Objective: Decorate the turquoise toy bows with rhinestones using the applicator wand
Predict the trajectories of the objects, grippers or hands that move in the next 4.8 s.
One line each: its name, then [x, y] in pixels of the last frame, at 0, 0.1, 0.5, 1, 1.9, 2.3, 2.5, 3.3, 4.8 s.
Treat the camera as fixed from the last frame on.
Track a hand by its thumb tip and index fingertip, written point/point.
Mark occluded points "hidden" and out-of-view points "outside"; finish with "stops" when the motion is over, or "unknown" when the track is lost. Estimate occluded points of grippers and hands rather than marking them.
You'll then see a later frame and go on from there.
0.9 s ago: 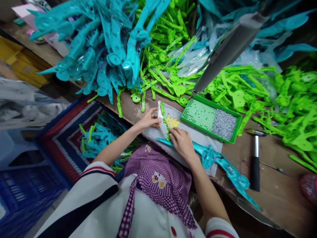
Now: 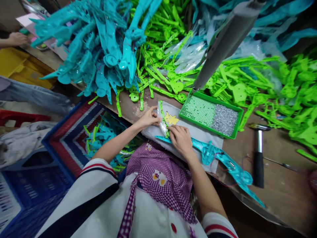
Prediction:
green bow limb half with round hub: hidden hidden hidden hidden [171, 82] [164, 70] [146, 64] [167, 97] [167, 97]
left hand: [163, 120]/[159, 107] [164, 121]/[158, 105] [162, 122]/[160, 104] [161, 119]/[162, 109] [167, 84]/[171, 84] [159, 75]/[160, 74] [150, 74]/[150, 75] [162, 106]/[169, 104] unknown
right hand: [169, 132]/[166, 129] [169, 132]/[166, 129] [169, 133]/[165, 130] [168, 133]/[165, 130] [170, 134]/[168, 130] [178, 144]/[175, 139] [178, 141]/[174, 135] [163, 112]/[161, 109] [178, 135]/[175, 133]

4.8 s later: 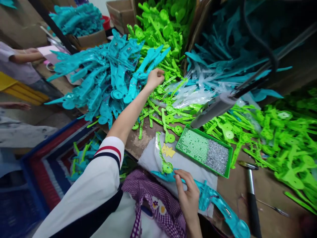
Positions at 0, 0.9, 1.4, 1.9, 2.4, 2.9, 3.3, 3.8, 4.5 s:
green bow limb cover half: hidden [140, 130] [139, 140] [163, 151] [161, 159] [161, 158] [163, 155] [164, 158] [165, 162]
right hand: [176, 175]/[173, 172] [159, 175]/[155, 172] [139, 165]/[138, 152] [162, 168]/[171, 156] [164, 182]/[162, 169] [164, 176]/[161, 165] [166, 175]/[163, 165] [168, 177]/[165, 169] [186, 160]/[195, 145]

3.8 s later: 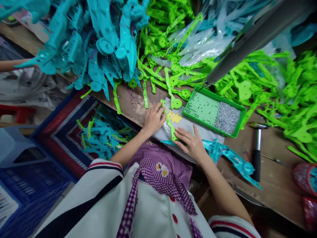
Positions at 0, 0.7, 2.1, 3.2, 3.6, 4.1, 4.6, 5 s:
green bow limb cover half: [170, 124] [170, 128] [172, 129] stops
gray corded applicator wand: [253, 36] [253, 36] [221, 81] [186, 69] [185, 67] [183, 65] [177, 70] [166, 76]
right hand: [174, 141]/[171, 134] [199, 117]/[212, 98] [216, 80]/[203, 85] [185, 68]/[169, 73] [183, 67]/[169, 73] [181, 64]/[167, 72] [169, 69]/[164, 77] [156, 80]/[158, 86]

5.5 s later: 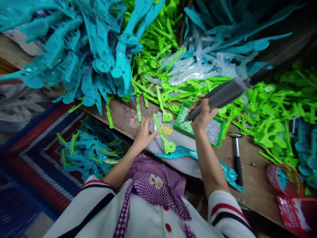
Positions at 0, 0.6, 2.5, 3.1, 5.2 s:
green bow limb cover half: [164, 139] [166, 140] [164, 140] [168, 142] [155, 120]
gray corded applicator wand: [219, 97] [204, 105] hidden [217, 110] [179, 129]
left hand: [159, 130]/[154, 118] [163, 135]/[156, 123] [164, 137]/[155, 120] [173, 140]/[171, 140] [163, 137]/[165, 138]
right hand: [202, 97]/[197, 97] [194, 107]/[188, 107] unknown

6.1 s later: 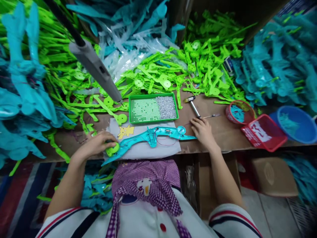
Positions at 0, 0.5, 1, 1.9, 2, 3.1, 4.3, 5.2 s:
thin wire with small LEDs: [166, 142] [167, 147] [168, 151] [149, 142] [149, 142] hidden [104, 162] [171, 144]
green bow limb half with open channel: [179, 95] [179, 95] [179, 95] [179, 98] [180, 100] [191, 122] stops
left hand: [118, 145]/[118, 145] [117, 144]/[120, 139] [169, 142]/[167, 149] [155, 130]/[152, 141] [154, 129]/[151, 140] unknown
right hand: [194, 128]/[192, 124] [182, 124]/[179, 124] [191, 130]/[190, 121] [181, 101]/[174, 99] [182, 101]/[176, 99] [184, 119]/[187, 124] [175, 138]/[173, 134] [178, 147]/[176, 149]

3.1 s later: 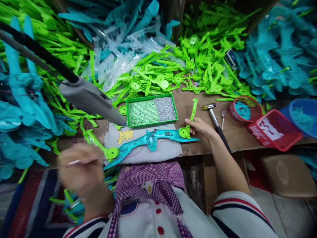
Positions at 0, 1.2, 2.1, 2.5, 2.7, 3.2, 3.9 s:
thin wire with small LEDs: hidden [99, 169] [172, 145] [172, 146] [174, 142] [176, 134] [177, 135]
right hand: [183, 119]/[187, 124] [172, 141]/[171, 136] [177, 150]/[176, 151] [180, 150]/[183, 154] [175, 146]/[178, 147] [180, 137]/[179, 137] [182, 136]/[181, 136]

